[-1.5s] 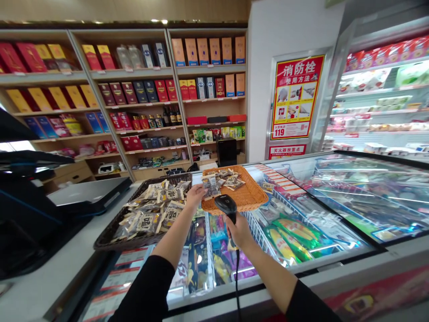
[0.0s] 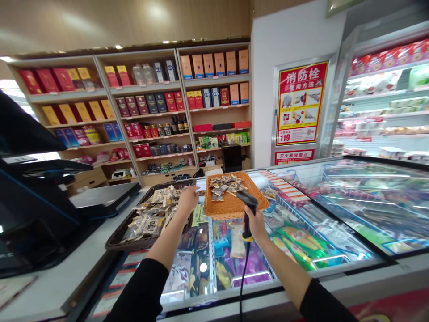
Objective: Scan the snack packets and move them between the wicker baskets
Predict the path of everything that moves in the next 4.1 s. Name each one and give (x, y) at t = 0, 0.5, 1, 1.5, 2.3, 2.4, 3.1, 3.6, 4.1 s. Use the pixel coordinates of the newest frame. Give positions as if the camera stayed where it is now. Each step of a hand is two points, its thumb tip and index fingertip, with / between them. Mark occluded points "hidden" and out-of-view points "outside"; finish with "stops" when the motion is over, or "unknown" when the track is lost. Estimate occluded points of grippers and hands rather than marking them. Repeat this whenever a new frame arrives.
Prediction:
black handheld barcode scanner: (248, 207) (257, 206) (258, 206) (233, 212) (229, 214) (229, 215) (240, 210) (265, 205) (263, 205)
small clear snack packet: hidden hidden (242, 193) (242, 193) (242, 193) (242, 193) (242, 193) (246, 190) (230, 186)
left hand: (198, 194)/(202, 189) (240, 188)/(238, 185) unknown
right hand: (243, 205)/(243, 212) (255, 202)/(255, 211) (255, 203)/(256, 210) (231, 213)/(233, 221) (226, 218)/(230, 227) (227, 218)/(230, 226) (238, 209)/(239, 217) (261, 203)/(260, 211) (261, 203)/(261, 211)

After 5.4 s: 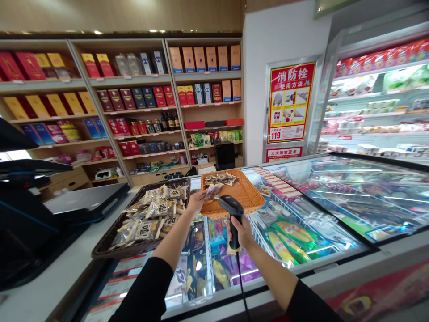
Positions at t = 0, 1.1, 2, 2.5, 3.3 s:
black handheld barcode scanner: (233, 212) (242, 205) (246, 207) (233, 210) (229, 217)
left hand: (212, 198)/(210, 192) (190, 199)/(196, 192) unknown
right hand: (231, 216)/(229, 225) (239, 204)/(240, 213) (241, 205)/(244, 213) (230, 212)/(231, 221) (225, 221)/(229, 230)

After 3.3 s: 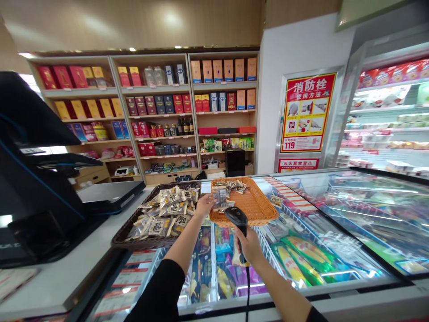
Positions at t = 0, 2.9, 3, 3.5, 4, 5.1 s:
black handheld barcode scanner: (238, 223) (227, 226) (227, 226) (231, 224) (226, 226) (263, 217)
small clear snack packet: (221, 199) (199, 200) (199, 200) (202, 200) hidden hidden
right hand: (235, 226)/(237, 236) (224, 229)/(227, 240) (224, 229)/(227, 240) (228, 226)/(227, 232) (222, 225)/(222, 228) (260, 214)/(260, 226)

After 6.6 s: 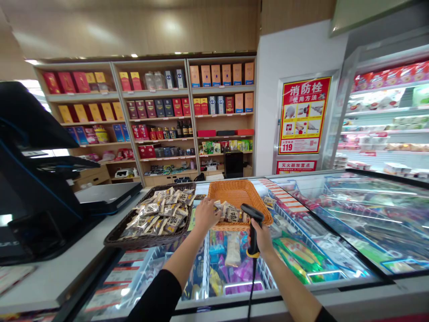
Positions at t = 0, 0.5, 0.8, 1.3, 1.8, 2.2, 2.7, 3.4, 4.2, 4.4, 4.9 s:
black handheld barcode scanner: (253, 220) (248, 217) (232, 222) (225, 225) (223, 225) (228, 223) (235, 222) (245, 220) (220, 225) stops
small clear snack packet: (218, 207) (200, 200) (203, 206) (201, 204) (202, 202) hidden hidden hidden hidden hidden hidden
left hand: (220, 212)/(216, 206) (199, 197)/(198, 196) (203, 206)/(199, 202) (204, 204)/(200, 201) (203, 204)/(201, 200) (187, 200)/(191, 194) (181, 210)/(188, 201) unknown
right hand: (249, 218)/(249, 226) (245, 214)/(243, 218) (229, 221)/(227, 223) (222, 230)/(226, 239) (220, 231)/(224, 239) (226, 229)/(228, 235) (233, 222)/(232, 225) (243, 220)/(241, 223) (218, 233)/(221, 242) stops

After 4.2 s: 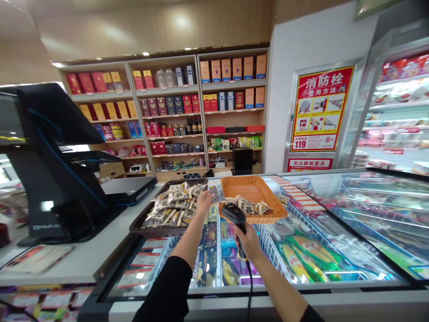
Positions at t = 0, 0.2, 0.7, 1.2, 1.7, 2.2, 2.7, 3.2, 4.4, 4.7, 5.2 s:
black handheld barcode scanner: (235, 218) (236, 218) (237, 217) (243, 220) (260, 213) (268, 216) (266, 215) (264, 217) (235, 219) (240, 219) (248, 218)
small clear snack packet: hidden hidden hidden hidden (230, 205) (229, 202) (245, 204) (226, 196) (213, 194) hidden hidden
left hand: (216, 193)/(214, 191) (217, 194)/(215, 192) (216, 195)/(215, 192) (183, 196)/(188, 184) (209, 200)/(212, 195) (243, 212)/(244, 198) (248, 210)/(245, 206) (228, 196)/(225, 195) (215, 195)/(213, 190) (194, 194)/(195, 184) (197, 210)/(200, 206)
right hand: (234, 225)/(235, 233) (234, 225)/(236, 234) (235, 224)/(237, 234) (241, 222)/(241, 231) (256, 213)/(256, 219) (266, 215)/(264, 222) (264, 214)/(262, 220) (262, 215)/(260, 219) (233, 225)/(236, 233) (238, 223)/(240, 229) (245, 220)/(244, 223)

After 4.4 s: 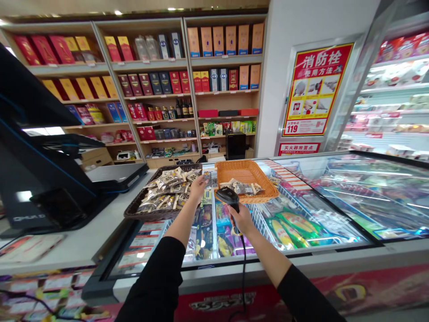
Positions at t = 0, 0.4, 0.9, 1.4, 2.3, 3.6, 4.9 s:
black handheld barcode scanner: (229, 200) (234, 201) (241, 199) (257, 196) (242, 198) (245, 202) (250, 201)
small clear snack packet: hidden hidden hidden (228, 189) (220, 179) (224, 183) (219, 172)
left hand: (209, 180)/(207, 175) (188, 179)/(189, 169) (191, 195)/(194, 190) (207, 188)/(208, 189) (219, 180)/(216, 180) (222, 187)/(222, 184) (210, 178)/(214, 173)
right hand: (227, 206)/(230, 213) (233, 204)/(234, 209) (239, 201)/(238, 204) (256, 196)/(254, 200) (240, 201)/(241, 207) (243, 206)/(241, 213) (249, 204)/(247, 211)

